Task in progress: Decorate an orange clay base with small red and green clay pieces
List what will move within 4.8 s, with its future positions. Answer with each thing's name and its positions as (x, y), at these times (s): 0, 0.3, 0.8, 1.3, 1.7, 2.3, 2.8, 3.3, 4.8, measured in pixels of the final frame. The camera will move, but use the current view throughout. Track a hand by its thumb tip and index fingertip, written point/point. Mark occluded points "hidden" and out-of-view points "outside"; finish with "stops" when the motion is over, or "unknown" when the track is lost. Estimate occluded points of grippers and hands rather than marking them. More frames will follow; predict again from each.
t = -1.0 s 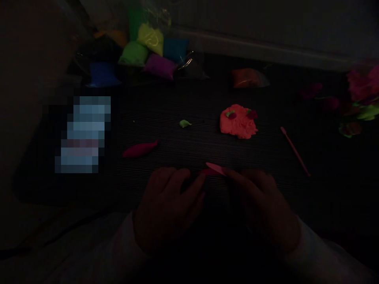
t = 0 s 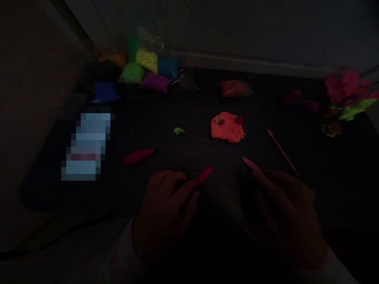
pink plastic clay knife: (258, 170) (259, 180) stops
left hand: (192, 191)/(197, 181) (197, 193)/(205, 175) (199, 193)/(207, 174) (201, 194)/(207, 175) (202, 194)/(206, 174) (201, 195)/(206, 175) (198, 196)/(201, 180) (199, 194)/(202, 179) (196, 198)/(199, 186)
right hand: (256, 191)/(249, 173) (221, 184)/(217, 164) (219, 186)/(213, 166) (218, 188)/(213, 167) (215, 188)/(211, 169) (217, 190)/(214, 169) (213, 192)/(210, 173) (213, 196)/(208, 176) (213, 197)/(202, 182)

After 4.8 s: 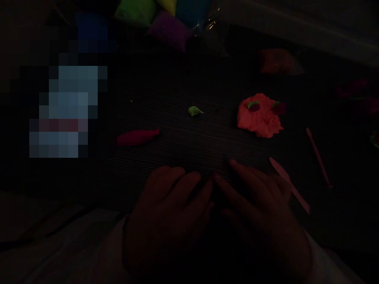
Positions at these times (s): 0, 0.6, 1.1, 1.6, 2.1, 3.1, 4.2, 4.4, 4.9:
small red clay piece: (213, 177) (212, 179) (210, 180) (211, 182) (217, 175) (209, 181) (218, 186) (217, 166) (220, 169)
green clay lump: (194, 111) (194, 111) (194, 111) (194, 111) (194, 111) (194, 111) (194, 111) (194, 111) (209, 120)
left hand: (208, 200)/(211, 185) (206, 205)/(209, 191) (200, 209)/(204, 197) (185, 210)/(192, 203) (182, 212)/(189, 201) (182, 212)/(191, 202) (191, 200)/(197, 184) (177, 158)/(179, 142) (208, 127)/(209, 124)
right hand: (226, 200)/(214, 180) (225, 205)/(214, 185) (222, 205)/(210, 185) (219, 215)/(208, 196) (230, 203)/(224, 177) (218, 211)/(208, 189) (225, 197)/(221, 188) (223, 176)/(219, 168) (234, 177)/(231, 163)

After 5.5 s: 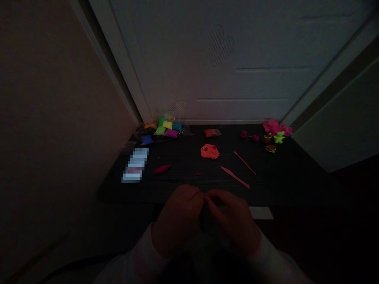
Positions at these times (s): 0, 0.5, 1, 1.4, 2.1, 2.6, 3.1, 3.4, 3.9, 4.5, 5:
green clay lump: (186, 171) (180, 191) (188, 178) (209, 183) (201, 175) (196, 171) (188, 160) stops
left hand: (201, 203)/(205, 205) (179, 193)/(183, 193) (187, 180)/(190, 180) (205, 185)/(209, 184) (206, 188)/(210, 187) (193, 174)/(197, 174) (188, 161)/(189, 160) stops
right hand: (208, 200)/(203, 199) (226, 200)/(230, 203) (216, 180)/(214, 185) (213, 185)/(209, 186) (211, 185)/(207, 187) (218, 176)/(219, 185) (217, 175)/(218, 179) (214, 181)/(211, 183) (218, 181)/(209, 179) (220, 185)/(212, 180) (220, 186)/(213, 182)

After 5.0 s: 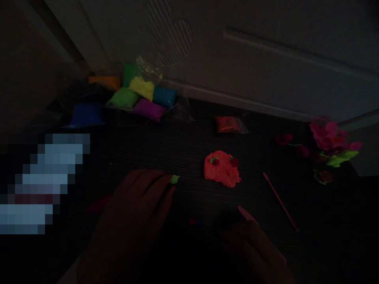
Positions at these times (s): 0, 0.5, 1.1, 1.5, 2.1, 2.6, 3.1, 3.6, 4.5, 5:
tiny green clay leaf: hidden hidden hidden hidden hidden hidden (219, 244) (224, 238) hidden hidden
left hand: (170, 192)/(173, 180) (171, 191)/(173, 179) (173, 191)/(174, 178) (172, 191)/(173, 178) (180, 216)/(184, 204) (183, 227)/(190, 217) stops
right hand: (230, 250)/(216, 234) (232, 250)/(222, 235) (235, 242)/(226, 226) (232, 241)/(227, 238) (226, 245)/(223, 241) (224, 259)/(214, 238) (220, 282)/(216, 241) (221, 281)/(218, 238) outside/(214, 249) outside/(217, 252)

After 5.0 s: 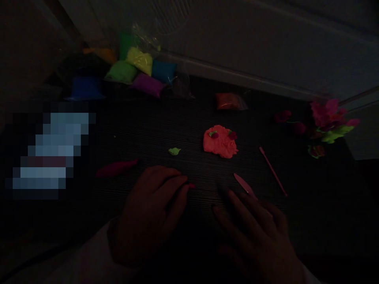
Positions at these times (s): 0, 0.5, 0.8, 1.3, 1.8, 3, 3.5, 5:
small red clay piece: (191, 185) (191, 185) (191, 185) (191, 185) (194, 184) (199, 185) (197, 185) (197, 189)
tiny green clay leaf: hidden (215, 210) (218, 212) (216, 202) (214, 191) (203, 179) (242, 150) (238, 135)
left hand: (183, 187)/(188, 180) (183, 187)/(188, 180) (185, 188)/(189, 181) (184, 186)/(189, 180) (190, 188)/(194, 182) (198, 190)/(200, 187) (197, 191)/(199, 184) (196, 195)/(198, 190)
right hand: (214, 241)/(213, 211) (220, 243)/(216, 214) (246, 233)/(231, 214) (226, 212)/(215, 212) (221, 191)/(212, 185) (210, 182)/(207, 179) (245, 152)/(244, 150) (240, 135)/(241, 137)

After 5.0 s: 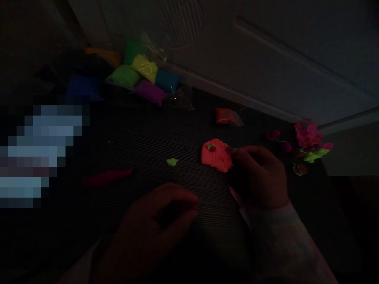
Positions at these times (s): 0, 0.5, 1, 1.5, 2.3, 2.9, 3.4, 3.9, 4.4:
tiny green clay leaf: (235, 150) hidden hidden hidden hidden hidden (258, 183) (260, 187) (259, 191)
orange clay base: (217, 155) (217, 155) (217, 155) (217, 155) (217, 144) (219, 177) (220, 183) stops
left hand: (193, 211)/(196, 205) (193, 210)/(196, 204) (188, 209)/(188, 201) (204, 163)/(206, 144) (214, 139)/(206, 118) (216, 155)/(216, 138) (218, 157)/(220, 141) (216, 155)/(216, 141) (212, 154)/(211, 144)
right hand: (237, 150)/(238, 152) (237, 150)/(238, 147) (238, 149)/(230, 145) (239, 151)/(229, 146) (249, 145)/(241, 142) (266, 178)/(259, 165) (257, 189)/(252, 175) (261, 195)/(265, 189) (270, 202)/(267, 198)

